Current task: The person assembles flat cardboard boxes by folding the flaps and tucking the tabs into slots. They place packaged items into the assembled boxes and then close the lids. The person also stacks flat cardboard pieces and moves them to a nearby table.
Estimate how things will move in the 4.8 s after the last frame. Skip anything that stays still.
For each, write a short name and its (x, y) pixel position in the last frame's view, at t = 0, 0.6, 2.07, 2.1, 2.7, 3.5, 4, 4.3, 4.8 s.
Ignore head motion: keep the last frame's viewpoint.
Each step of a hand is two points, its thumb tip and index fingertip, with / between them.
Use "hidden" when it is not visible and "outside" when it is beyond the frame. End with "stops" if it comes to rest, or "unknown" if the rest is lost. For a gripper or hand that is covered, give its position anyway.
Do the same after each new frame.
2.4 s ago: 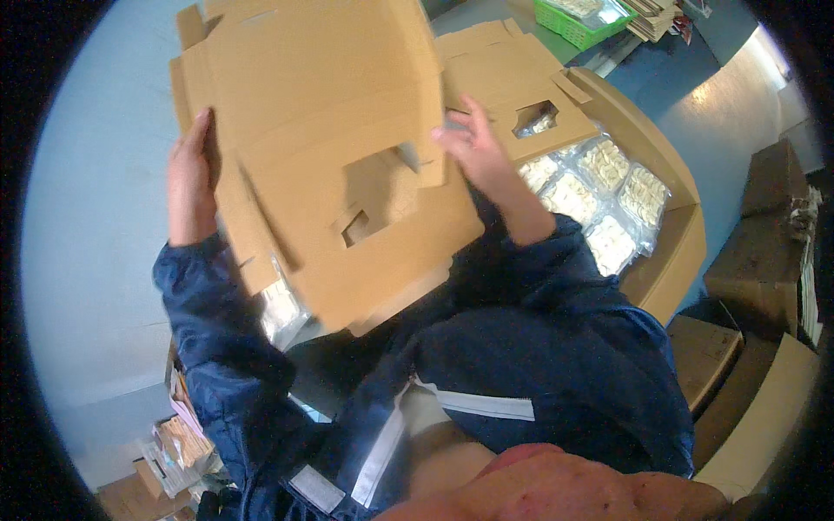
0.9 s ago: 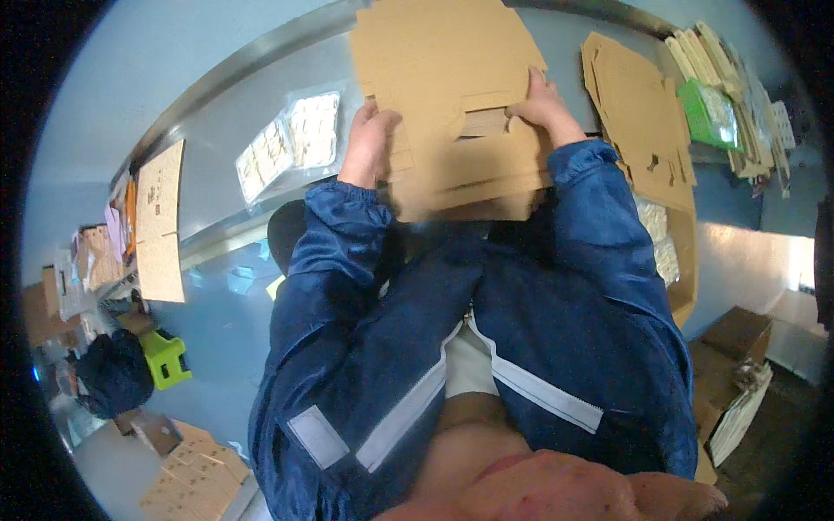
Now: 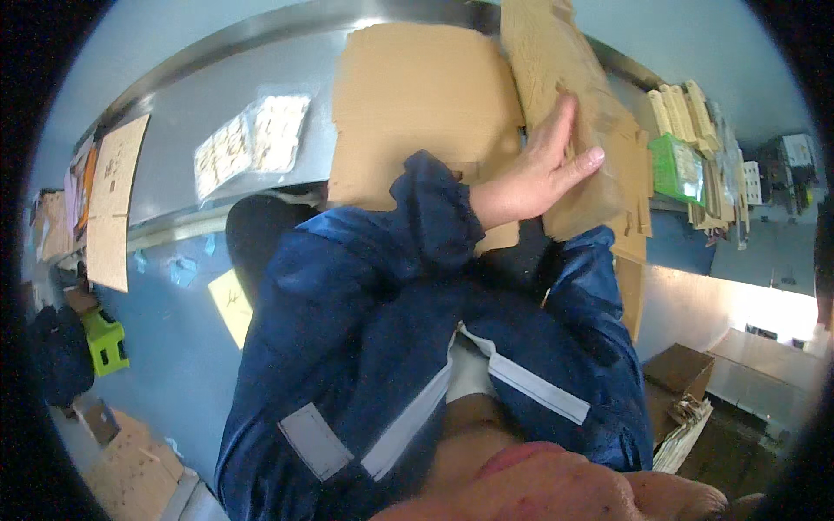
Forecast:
stack of flat cardboard box blanks: (563, 111) (660, 195) (645, 218) (641, 215) (450, 140) (376, 183) (422, 156) (429, 157) (429, 158)
few printed cardboard box blanks: hidden hidden hidden hidden hidden (463, 138) (645, 160) stops
left hand: (601, 163)/(571, 104) (601, 321)/(643, 291) (552, 187)/(541, 146) (561, 192)/(551, 147) (362, 150)/(412, 141) (341, 174)/(377, 163) (330, 181)/(362, 170) stops
right hand: (573, 162)/(544, 140) (610, 213)/(554, 162) (603, 237)/(563, 171) (604, 239)/(566, 173) (507, 166)/(537, 138) (533, 166)/(545, 139) (603, 187)/(563, 155) stops

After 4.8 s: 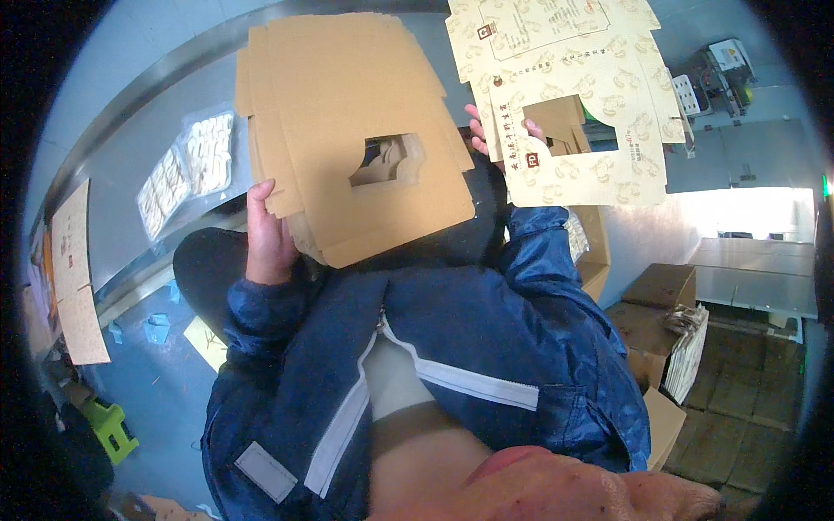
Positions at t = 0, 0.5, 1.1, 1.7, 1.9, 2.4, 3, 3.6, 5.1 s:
stack of flat cardboard box blanks: (354, 133) (342, 127) (402, 88) (451, 93) (431, 105) (431, 126) (432, 133) (438, 133) (365, 115)
few printed cardboard box blanks: (567, 91) hidden hidden hidden (519, 113) (531, 116) (531, 126) (529, 128) hidden
left hand: (266, 178)/(294, 158) (270, 185)/(291, 164) (405, 106)/(421, 103) (456, 107)/(468, 107) (409, 101)/(436, 100) (424, 100)/(440, 104) (430, 98)/(443, 98) (422, 97)/(441, 100) (339, 162)/(342, 127)
right hand: (530, 119)/(484, 102) (417, 139)/(436, 109) (440, 136)/(448, 104) (475, 169)/(491, 110) (548, 161)/(539, 115) (605, 166)/(583, 130) (624, 167)/(595, 128) (581, 163)/(565, 118) (375, 191)/(373, 124)

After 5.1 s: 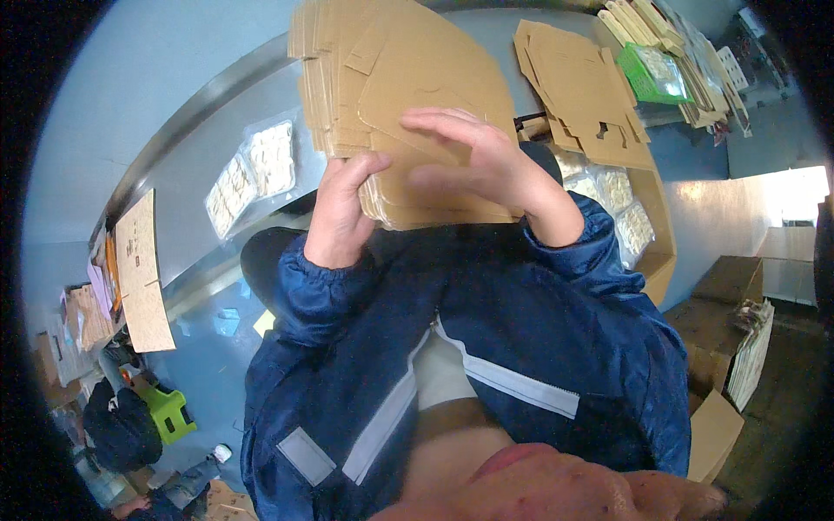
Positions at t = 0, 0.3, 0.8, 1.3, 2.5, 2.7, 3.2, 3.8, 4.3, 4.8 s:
stack of flat cardboard box blanks: (404, 111) (411, 114) (413, 116) (390, 136) (418, 105) (401, 106) (413, 111) (413, 109) (422, 100) (420, 101)
few printed cardboard box blanks: hidden (453, 108) (629, 72) (648, 80) (602, 42) (611, 47) (611, 57) (598, 78) hidden hidden
left hand: (384, 154)/(386, 124) (371, 164)/(373, 134) (337, 163)/(353, 129) (318, 162)/(337, 140) (369, 124)/(374, 91) (349, 124)/(371, 101) (344, 135)/(366, 114) (339, 147)/(345, 117) (378, 99)/(397, 81) (354, 119)/(376, 99)
right hand: (421, 178)/(413, 118) (440, 178)/(442, 125) (723, 103)/(685, 59) (700, 127)/(705, 98) (705, 76)/(655, 42) (720, 111)/(682, 68) (690, 67)/(662, 37) (617, 133)/(601, 105) (493, 198)/(464, 117) (707, 87)/(670, 52)

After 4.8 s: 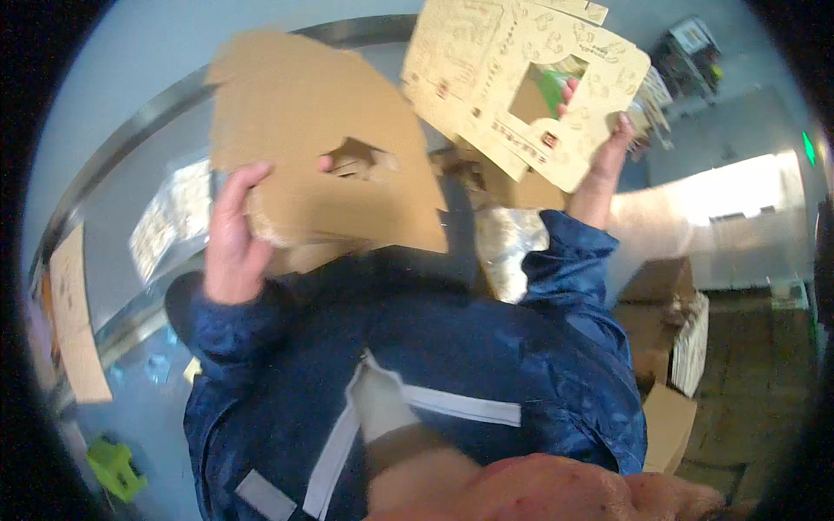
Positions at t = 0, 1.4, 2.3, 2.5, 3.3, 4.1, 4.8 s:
stack of flat cardboard box blanks: (326, 146) (319, 154) (320, 150) (319, 151) (307, 161) (312, 158) (304, 159)
small pile of flat cardboard box blanks: (504, 136) (504, 136) (504, 136) (504, 136) (504, 136) (503, 124) (570, 51)
left hand: (262, 167)/(285, 144) (277, 162)/(287, 139) (246, 171)/(266, 148) (243, 172)/(262, 148) (228, 245)/(236, 235) (235, 259)/(244, 255) (240, 257)/(246, 247)
right hand: (622, 113)/(587, 82) (393, 240)/(368, 163) (644, 149)/(619, 116) (641, 148)/(616, 117) (439, 212)/(436, 162) (509, 171)/(502, 152) (636, 107)/(639, 97)

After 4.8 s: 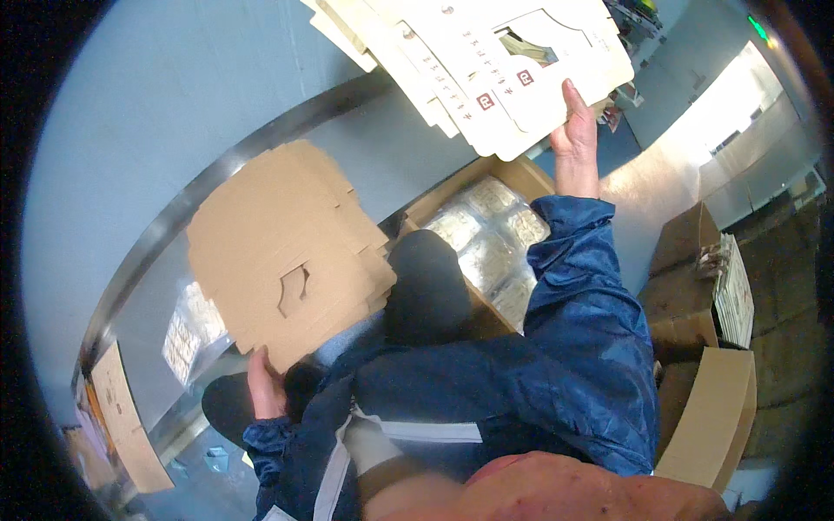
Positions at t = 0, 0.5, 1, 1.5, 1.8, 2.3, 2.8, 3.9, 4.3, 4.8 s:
stack of flat cardboard box blanks: (287, 250) (284, 256) (284, 256) (267, 264) (323, 140) (373, 145) (299, 237) (275, 259) (281, 162) (416, 136)
small pile of flat cardboard box blanks: (476, 59) (401, 55) (407, 114) (379, 162) stops
stack of flat cardboard box blanks: hidden hidden hidden hidden (292, 255) (292, 255) (272, 290) (281, 246) (284, 235) (284, 235)
left hand: (258, 347)/(263, 337) (240, 379)/(243, 370) (232, 343)/(225, 341) (205, 269)/(212, 249) (209, 281)/(215, 267) (254, 313)/(244, 307) (244, 288)/(255, 283) (229, 289)/(250, 265) (244, 191)/(275, 146) (396, 251)/(389, 214)
right hand: (567, 82)/(569, 69) (502, 60)/(496, 45) (469, 159)/(453, 140) (342, 287)/(297, 240) (384, 167)/(363, 134) (456, 138)/(433, 112) (360, 274)/(319, 237) (360, 306)/(316, 266) (340, 206)/(331, 152) (484, 140)/(459, 123)

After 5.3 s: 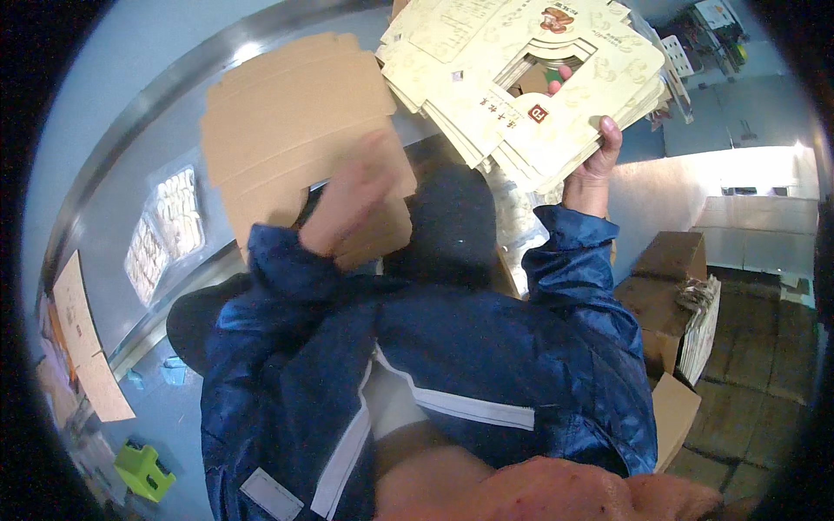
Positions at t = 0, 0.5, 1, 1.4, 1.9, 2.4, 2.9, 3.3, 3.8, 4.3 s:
stack of flat cardboard box blanks: (521, 72) (309, 146) (393, 52) (481, 120) (427, 154) (405, 168) (399, 159) (401, 158) (283, 102) (307, 133)
stack of flat cardboard box blanks: (300, 137) (300, 137) (292, 158) (250, 160) hidden hidden hidden hidden hidden hidden
left hand: (395, 173)/(383, 137) (265, 239)/(254, 234) (232, 237)/(240, 221) (189, 197)/(183, 193) (486, 268)/(446, 197) (435, 296)/(390, 203) (420, 271)/(399, 188) (424, 296)/(400, 200) (385, 181)/(356, 150) (328, 265)/(331, 254)
right hand: (607, 116)/(579, 70) (370, 218)/(348, 139) (400, 103)/(396, 31) (545, 174)/(530, 135) (435, 275)/(441, 221) (444, 295)/(447, 243) (450, 281)/(450, 227) (456, 271)/(454, 215) (358, 143)/(330, 62) (328, 234)/(293, 209)

